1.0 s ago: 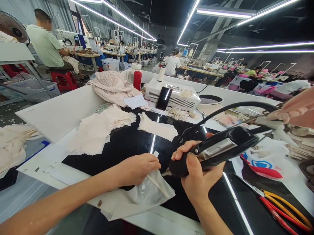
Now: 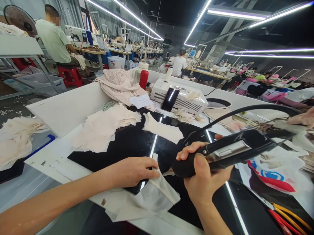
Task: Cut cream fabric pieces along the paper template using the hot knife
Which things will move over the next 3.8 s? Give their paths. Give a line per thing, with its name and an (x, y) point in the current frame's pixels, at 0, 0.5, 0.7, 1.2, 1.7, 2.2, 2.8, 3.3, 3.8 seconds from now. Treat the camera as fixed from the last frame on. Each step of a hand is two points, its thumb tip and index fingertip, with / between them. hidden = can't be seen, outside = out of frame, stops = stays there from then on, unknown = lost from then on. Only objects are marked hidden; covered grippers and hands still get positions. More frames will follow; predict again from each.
black electric hot knife: (223, 152) (210, 145) (209, 142) (229, 143) (283, 152) stops
cream fabric piece: (150, 197) (151, 196) (151, 196) (147, 197) (159, 190) (148, 172) (161, 132) (159, 128) (160, 128)
left hand: (143, 171)/(158, 178) (144, 171)/(158, 177) (145, 171)/(159, 177) (142, 167)/(159, 173) (166, 180)/(163, 184) (153, 152)/(152, 145) (152, 122)/(146, 122) (146, 128)/(147, 130) (143, 127)/(145, 127)
right hand: (194, 150)/(218, 138) (187, 144)/(208, 134) (186, 142)/(208, 131) (197, 143)/(218, 136) (236, 169)/(271, 163) (152, 170)/(148, 170) (165, 132)/(160, 134) (168, 135)/(162, 134) (164, 138)/(163, 136)

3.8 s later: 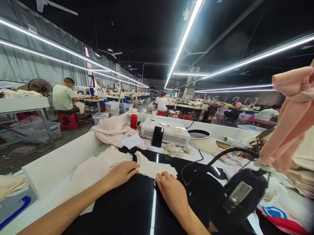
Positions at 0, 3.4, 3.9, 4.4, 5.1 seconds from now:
left hand: (136, 169)/(138, 168) (134, 214)/(132, 217) (138, 210)/(131, 221) outside/(142, 214) (119, 234)/outside

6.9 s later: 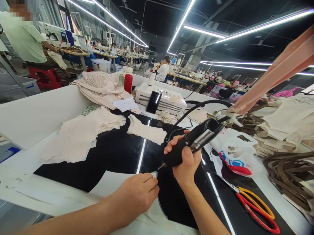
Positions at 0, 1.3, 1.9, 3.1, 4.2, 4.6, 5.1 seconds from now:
black electric hot knife: (194, 139) (198, 143) (202, 142) (196, 145) (212, 153) (223, 164) (219, 161)
cream fabric piece: (125, 186) (121, 188) (121, 188) (121, 189) (123, 175) (115, 174) (112, 174)
left hand: (151, 191)/(155, 194) (152, 191)/(154, 189) (153, 191)/(153, 190) (152, 188)/(153, 190) (136, 173)/(142, 166) (149, 195)/(156, 190) (151, 189)/(155, 188)
right hand: (182, 144)/(185, 133) (183, 151)/(185, 137) (187, 149)/(189, 137) (181, 151)/(183, 138) (184, 157)/(195, 144) (193, 164)/(203, 150) (189, 162)/(199, 149)

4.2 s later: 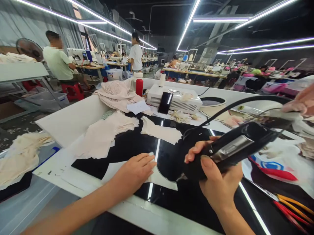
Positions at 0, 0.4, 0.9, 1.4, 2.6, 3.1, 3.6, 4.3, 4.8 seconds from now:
black electric hot knife: (230, 149) (241, 159) (236, 157) (232, 159) (236, 160) (233, 162) (232, 163) (233, 166) (232, 162)
cream fabric piece: (140, 172) (133, 171) (130, 171) stops
left hand: (152, 172)/(158, 166) (167, 193)/(173, 190) (168, 189)/(172, 188) (170, 188)/(172, 191) (169, 188)/(171, 192) (169, 189)/(170, 193) (167, 191)/(168, 196) (165, 196)/(165, 200) (158, 198)/(167, 201)
right hand: (200, 154)/(212, 141) (210, 161)/(222, 148) (206, 159)/(217, 147) (205, 162)/(215, 150) (206, 164)/(216, 151) (206, 166)/(213, 151) (205, 166)/(213, 151) (205, 174)/(211, 155) (205, 167)/(212, 151)

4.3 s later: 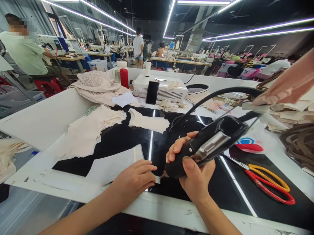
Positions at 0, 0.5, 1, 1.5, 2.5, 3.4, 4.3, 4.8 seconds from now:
black electric hot knife: (207, 145) (207, 141) (208, 145) (215, 143) (215, 147) (201, 135) (204, 138) (203, 143)
left hand: (154, 182)/(154, 185) (147, 184)/(156, 185) (148, 184)/(157, 185) (152, 186)/(159, 182) (154, 186)/(159, 177) (147, 182)/(152, 174) stops
right hand: (183, 156)/(190, 138) (183, 149)/(191, 133) (184, 157)/(189, 139) (188, 152)/(194, 136) (187, 157)/(193, 140) (176, 142)/(185, 130) (176, 144)/(186, 132) (175, 154)/(184, 136)

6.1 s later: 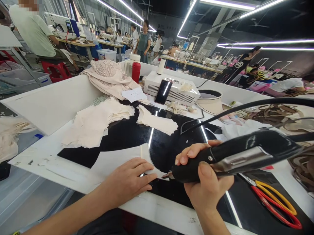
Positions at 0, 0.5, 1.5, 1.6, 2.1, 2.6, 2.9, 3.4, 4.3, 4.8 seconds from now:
black electric hot knife: (233, 155) (237, 156) (222, 142) (221, 141) (210, 137) (212, 141) (213, 143) (211, 149) (209, 149) (222, 153)
cream fabric piece: (124, 161) (125, 160) (141, 180) (140, 180) (137, 180) (137, 182) (137, 183) (136, 186) (148, 170) (138, 173)
left hand: (150, 185)/(157, 177) (150, 183)/(156, 176) (155, 172)/(165, 163) (155, 175)/(166, 165) (151, 178)/(159, 165) (152, 178)/(160, 165) (154, 178)/(161, 165) (152, 183)/(168, 160) (141, 172)/(145, 173) (138, 160)/(149, 163)
right hand: (198, 157)/(211, 145) (202, 157)/(213, 145) (197, 141)/(207, 139) (196, 141)/(205, 140) (187, 140)/(196, 139) (188, 141)/(196, 139) (185, 145)/(197, 140) (184, 151)/(193, 144) (191, 149)/(194, 139) (195, 152)/(205, 141)

